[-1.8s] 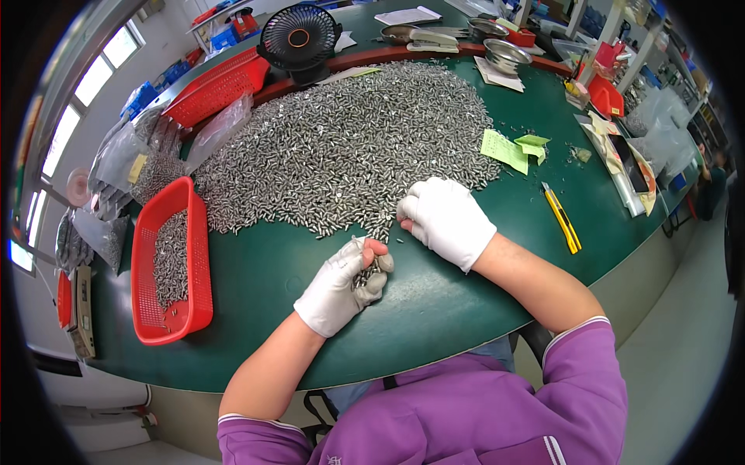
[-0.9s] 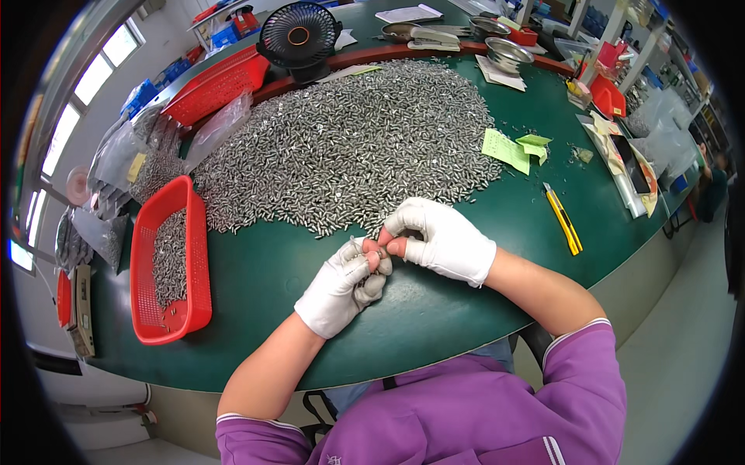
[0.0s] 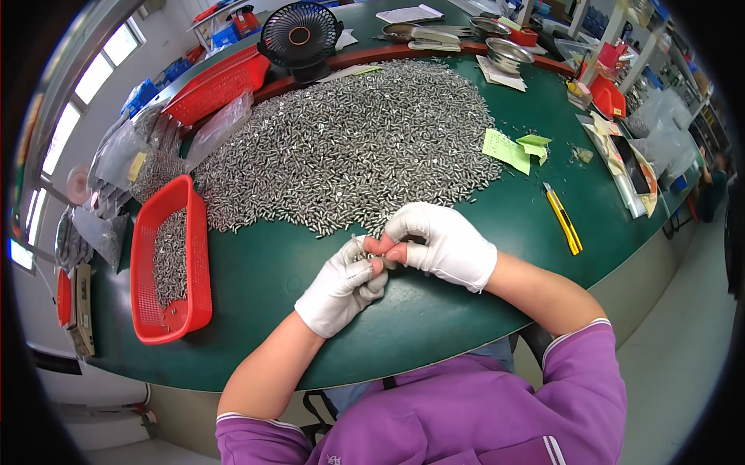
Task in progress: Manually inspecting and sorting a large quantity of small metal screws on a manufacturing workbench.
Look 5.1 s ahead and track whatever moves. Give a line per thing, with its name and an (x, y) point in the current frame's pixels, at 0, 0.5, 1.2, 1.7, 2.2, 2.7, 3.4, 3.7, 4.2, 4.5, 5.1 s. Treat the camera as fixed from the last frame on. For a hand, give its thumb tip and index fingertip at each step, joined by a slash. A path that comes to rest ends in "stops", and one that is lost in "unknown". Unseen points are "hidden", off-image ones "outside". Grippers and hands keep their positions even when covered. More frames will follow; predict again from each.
yellow utility knife: (563, 219) (563, 219) (563, 219) (563, 219) (563, 219) (563, 219) (563, 219) (559, 212) (553, 202) (498, 264) (422, 325)
handful of small metal screws: (368, 279) (356, 268) (357, 264) (362, 270) (365, 272) (361, 276) (176, 222) hidden hidden hidden hidden
left hand: (374, 260)/(376, 247) (351, 238)/(363, 252) (355, 234)/(366, 245) (359, 240)/(372, 253) (363, 248)/(378, 250) (363, 243)/(372, 248) (167, 198)/(174, 193) (146, 245)/(147, 244) (382, 311)/(378, 305) (380, 314)/(378, 310) (384, 315)/(379, 313)
right hand: (389, 259)/(382, 244) (470, 265)/(459, 245) (393, 246)/(396, 235) (386, 227)/(381, 235) (389, 233)/(380, 234) (380, 271)/(375, 259) (409, 220)/(401, 210) (517, 178)/(516, 170) (549, 207)/(557, 201) (484, 278)/(487, 244) (432, 332)/(416, 310)

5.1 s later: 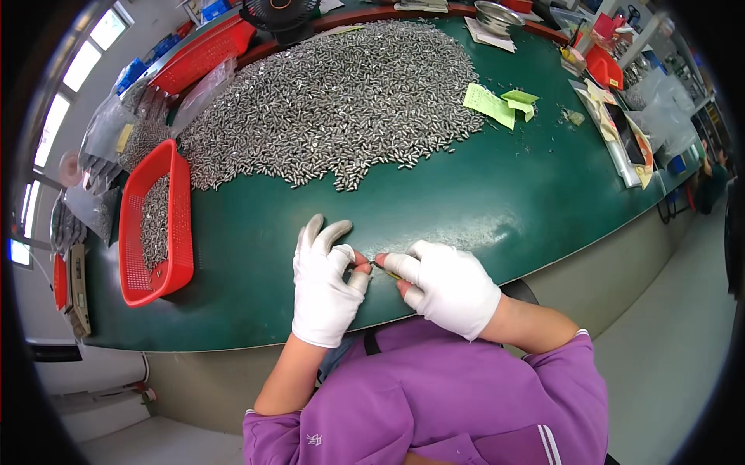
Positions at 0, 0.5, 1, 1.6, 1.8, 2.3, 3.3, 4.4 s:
yellow utility knife: (393, 274) (426, 239) (460, 200) (556, 149) stops
left hand: (359, 267)/(353, 265) (359, 267)/(354, 266) (354, 263)/(350, 260) (344, 183)/(346, 180) (335, 189)/(343, 188) (351, 205)/(361, 206) (345, 198)/(357, 195) (355, 212)/(349, 207)
right hand: (407, 285)/(390, 260) (406, 286)/(390, 263) (460, 206)/(452, 182) (386, 166)/(387, 159) (378, 169)/(381, 163) (358, 208)/(355, 198) (364, 183)/(369, 173) (372, 175)/(375, 167)

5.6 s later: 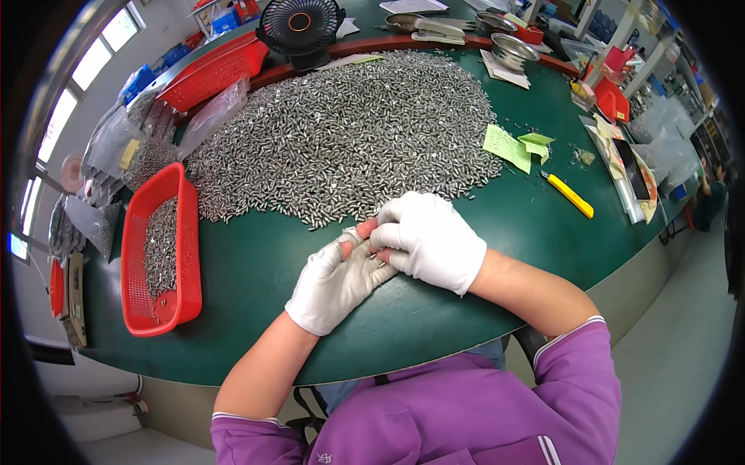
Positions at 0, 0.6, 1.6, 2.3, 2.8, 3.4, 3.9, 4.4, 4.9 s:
handful of small metal screws: (375, 258) hidden hidden (356, 265) (355, 264) (352, 263) (350, 262) (355, 259) (360, 256)
left hand: (345, 235)/(376, 227) (367, 250)/(381, 251) (364, 244)/(377, 248) (359, 245)/(371, 240) (358, 245)/(365, 239) (359, 242)/(367, 241) (347, 232)/(361, 233) (365, 243)/(369, 243) (348, 232)/(376, 238)
right hand: (385, 255)/(381, 245) (383, 258)/(382, 245) (380, 248)/(385, 230) (393, 220)/(389, 211) (394, 225)/(389, 219) (383, 228)/(380, 218) (385, 229)/(389, 219) (379, 242)/(376, 231) (425, 213)/(422, 208)

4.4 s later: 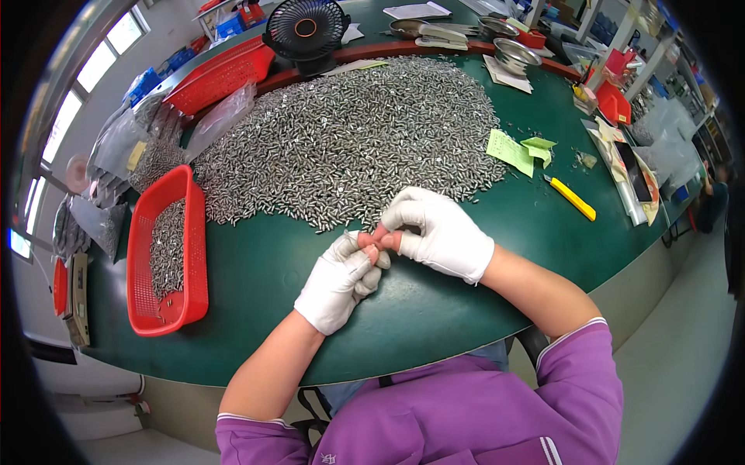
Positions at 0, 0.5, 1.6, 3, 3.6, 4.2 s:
left hand: (372, 245)/(376, 245) (355, 234)/(382, 241) (366, 241)/(386, 246) (368, 239)/(383, 247) (365, 241)/(377, 249) (378, 250)/(383, 242)
right hand: (385, 244)/(383, 234) (431, 216)/(427, 211) (408, 217)/(408, 213) (415, 214)/(417, 211) (403, 214)/(400, 207) (389, 250)/(387, 240)

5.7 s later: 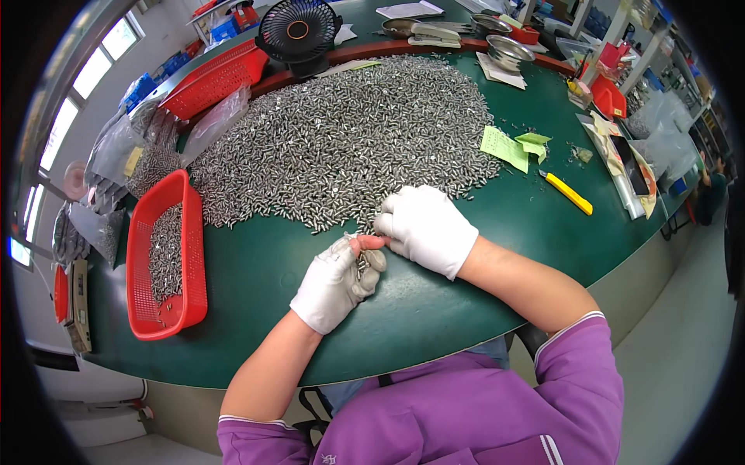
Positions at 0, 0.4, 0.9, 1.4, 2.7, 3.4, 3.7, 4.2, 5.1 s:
left hand: (356, 236)/(375, 243) (369, 248)/(372, 244) (352, 239)/(364, 249) (348, 240)/(361, 235) (354, 238)/(368, 246) (358, 238)/(372, 249) (359, 242)/(369, 243) (366, 246)/(368, 245) (369, 247)/(372, 242)
right hand: (385, 241)/(386, 231) (374, 247)/(371, 238) (395, 222)/(394, 214) (395, 227)/(392, 218) (389, 233)/(388, 225) (393, 218)/(387, 207) (391, 221)/(392, 213) (377, 239)/(375, 231) (383, 245)/(385, 229)

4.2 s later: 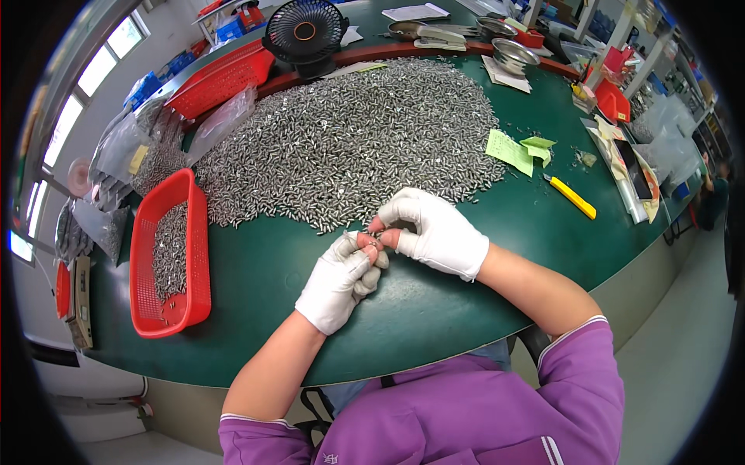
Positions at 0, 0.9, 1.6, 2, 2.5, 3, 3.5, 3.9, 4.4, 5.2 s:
left hand: (372, 247)/(374, 246) (376, 248)/(378, 243) (370, 242)/(380, 250) (367, 241)/(378, 247) (377, 253)/(379, 239) (366, 238)/(378, 247) (365, 243)/(382, 243) (367, 242)/(387, 237) (369, 238)/(383, 231) (143, 225)/(145, 222)
right hand: (383, 241)/(381, 232) (389, 246)/(391, 230) (400, 217)/(397, 207) (414, 204)/(412, 198) (386, 243)/(385, 233) (400, 220)/(394, 212) (390, 237)/(393, 225) (390, 242)/(386, 229) (384, 256)/(383, 246) (388, 230)/(389, 224)

